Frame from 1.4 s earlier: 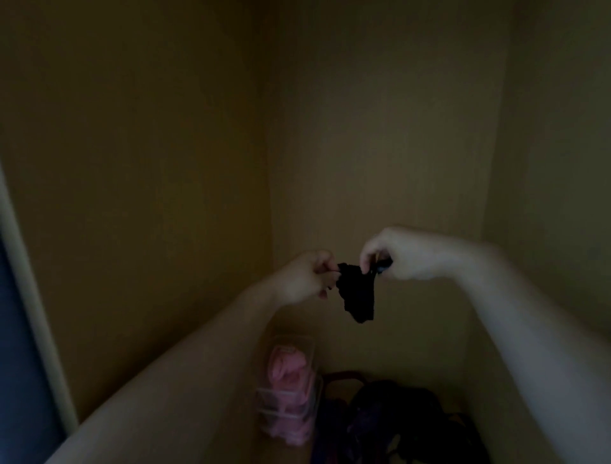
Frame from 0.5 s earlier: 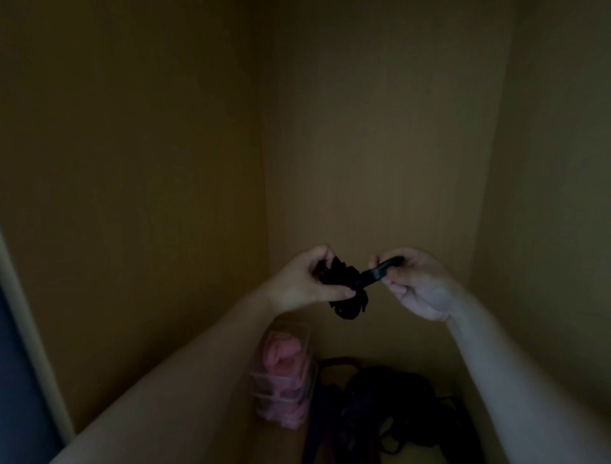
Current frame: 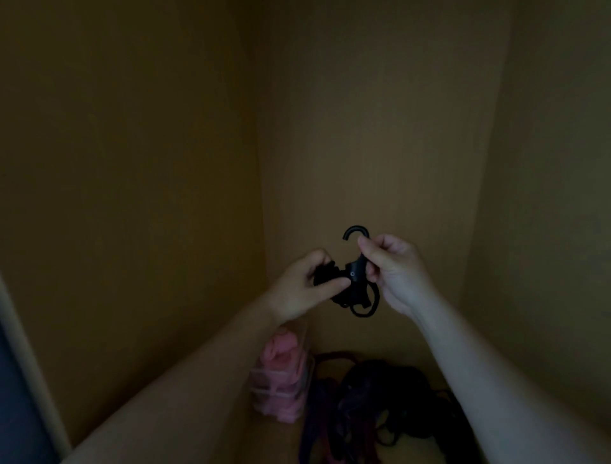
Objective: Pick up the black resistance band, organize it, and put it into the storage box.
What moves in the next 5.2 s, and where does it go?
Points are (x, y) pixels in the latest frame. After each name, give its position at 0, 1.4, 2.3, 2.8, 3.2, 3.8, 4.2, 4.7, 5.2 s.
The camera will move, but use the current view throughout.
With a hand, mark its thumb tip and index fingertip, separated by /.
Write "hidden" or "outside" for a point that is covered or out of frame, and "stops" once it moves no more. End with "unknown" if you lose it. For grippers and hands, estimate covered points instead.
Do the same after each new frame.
black resistance band with hooks: (349, 283) (327, 287) (359, 411) outside outside outside outside outside outside
left hand: (350, 282)/(331, 278) (321, 282)/(326, 269) (334, 410)/(331, 402) outside outside outside outside (330, 460)/outside (358, 417)/(357, 401)
right hand: (357, 240)/(368, 252) (332, 274)/(325, 262) (355, 370)/(352, 361) outside outside outside outside (392, 423)/(383, 411) (386, 402)/(385, 397)

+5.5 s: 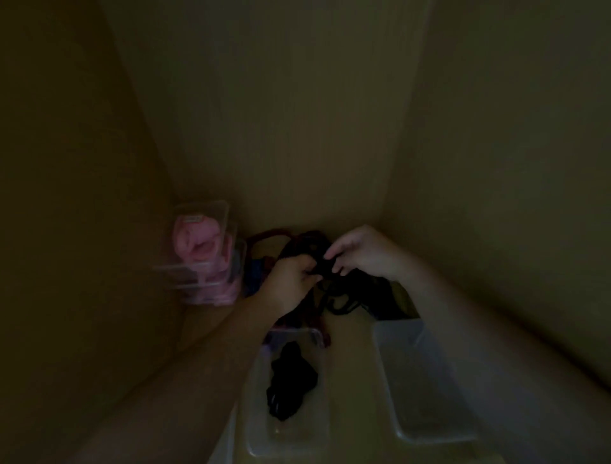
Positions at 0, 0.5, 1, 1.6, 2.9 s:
black resistance band with hooks: hidden hidden (369, 283) (361, 248) (320, 150)
left hand: (317, 276)/(316, 266) (277, 300)/(288, 289) (276, 297)/(286, 287) (318, 230)/(310, 206) (280, 129)/(279, 136)
right hand: (339, 261)/(326, 258) (357, 306)/(353, 263) (377, 286)/(377, 285) (347, 210)/(345, 198) (317, 102)/(326, 112)

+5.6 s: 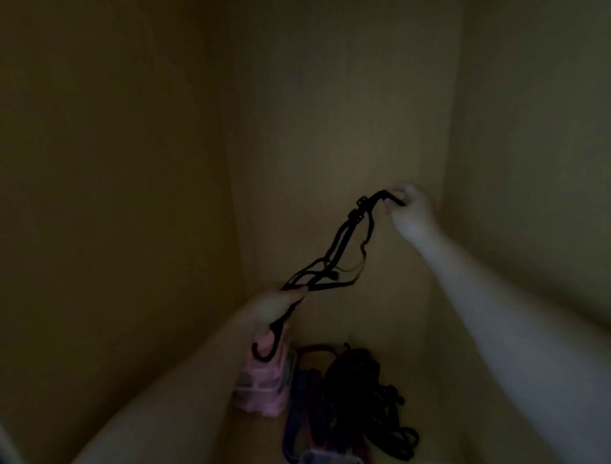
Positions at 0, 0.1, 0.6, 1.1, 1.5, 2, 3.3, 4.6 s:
black resistance band with hooks: (334, 260) (342, 273) (326, 312) (329, 315) (342, 278) (369, 247) (358, 259) (343, 248)
left hand: (312, 289)/(302, 290) (317, 293)/(315, 284) (298, 299)/(307, 258) (310, 272)/(310, 251) (328, 253)/(333, 227) (301, 222)/(294, 215) (312, 245)/(320, 239) (311, 220)/(298, 218)
right hand: (385, 201)/(383, 191) (377, 212)/(372, 214) (352, 243)/(346, 248) (329, 280)/(339, 264) (324, 295)/(331, 258) (351, 241)/(358, 252) (330, 250)/(330, 266) (323, 278)/(327, 268)

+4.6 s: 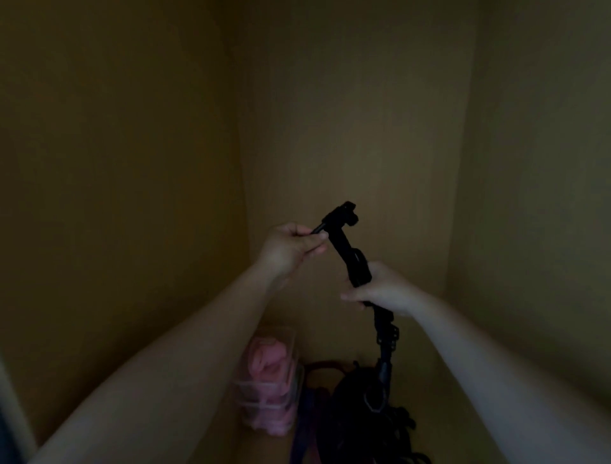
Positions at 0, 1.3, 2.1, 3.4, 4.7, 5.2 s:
black resistance band with hooks: (357, 265) (334, 265) (354, 257) (346, 256) (332, 292) (332, 299)
left hand: (326, 237)/(314, 234) (292, 253)/(291, 253) (330, 273)/(335, 268) (324, 261)/(332, 261) (310, 291)/(312, 287) (318, 288)/(306, 269)
right hand: (336, 294)/(341, 285) (348, 288)/(349, 294) (362, 258)/(353, 264) (351, 275)/(336, 261) (343, 270)/(341, 270) (336, 277)/(342, 283)

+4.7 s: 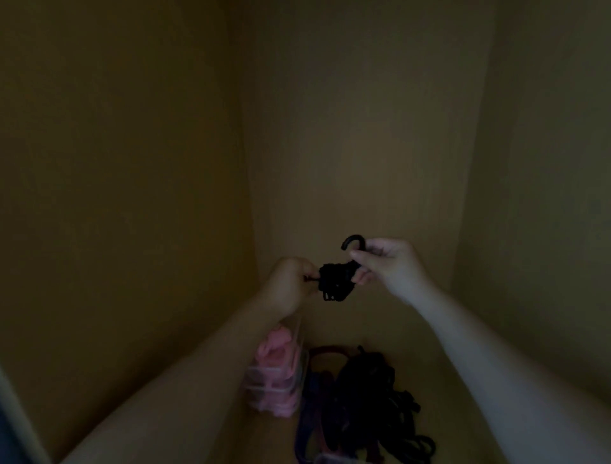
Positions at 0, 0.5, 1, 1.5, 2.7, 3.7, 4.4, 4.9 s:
black resistance band with hooks: (339, 277) (339, 285) (334, 291) (340, 292) (344, 311) outside outside outside
left hand: (316, 276)/(318, 273) (324, 274)/(312, 255) (316, 275)/(309, 259) (322, 282)/(320, 270) (329, 304)/(329, 287) outside outside unknown
right hand: (351, 255)/(349, 255) (343, 263)/(349, 268) (335, 276)/(331, 284) (346, 262)/(347, 272) (347, 340)/(340, 293) outside outside outside

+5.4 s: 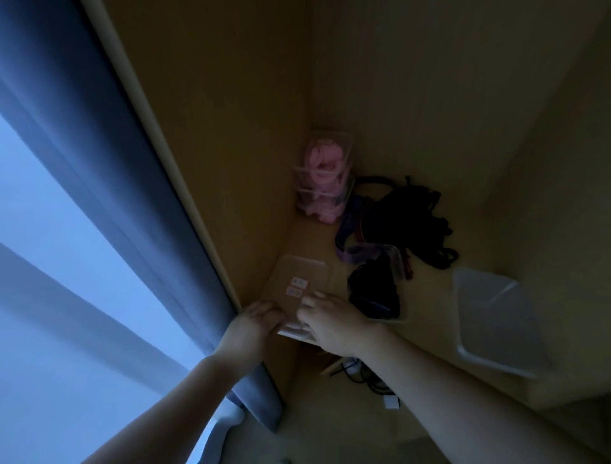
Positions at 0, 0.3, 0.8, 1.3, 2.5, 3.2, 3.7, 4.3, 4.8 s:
clear plastic box lid: (296, 292) (304, 277) (331, 246) (350, 249) (373, 278) (368, 281) (373, 282) stops
left hand: (281, 323)/(284, 324) (284, 309)/(287, 301) (297, 335)/(305, 315) (290, 339)/(299, 333) (364, 285)/(366, 262) (355, 281)/(353, 258) (369, 275)/(361, 252) (358, 273)/(352, 249) (359, 274)/(355, 250)
right hand: (305, 320)/(302, 312) (318, 298)/(316, 299) (360, 261)/(362, 265) (381, 266)/(380, 264) (388, 278)/(389, 257) (372, 268)/(379, 250) (375, 270)/(376, 247) stops

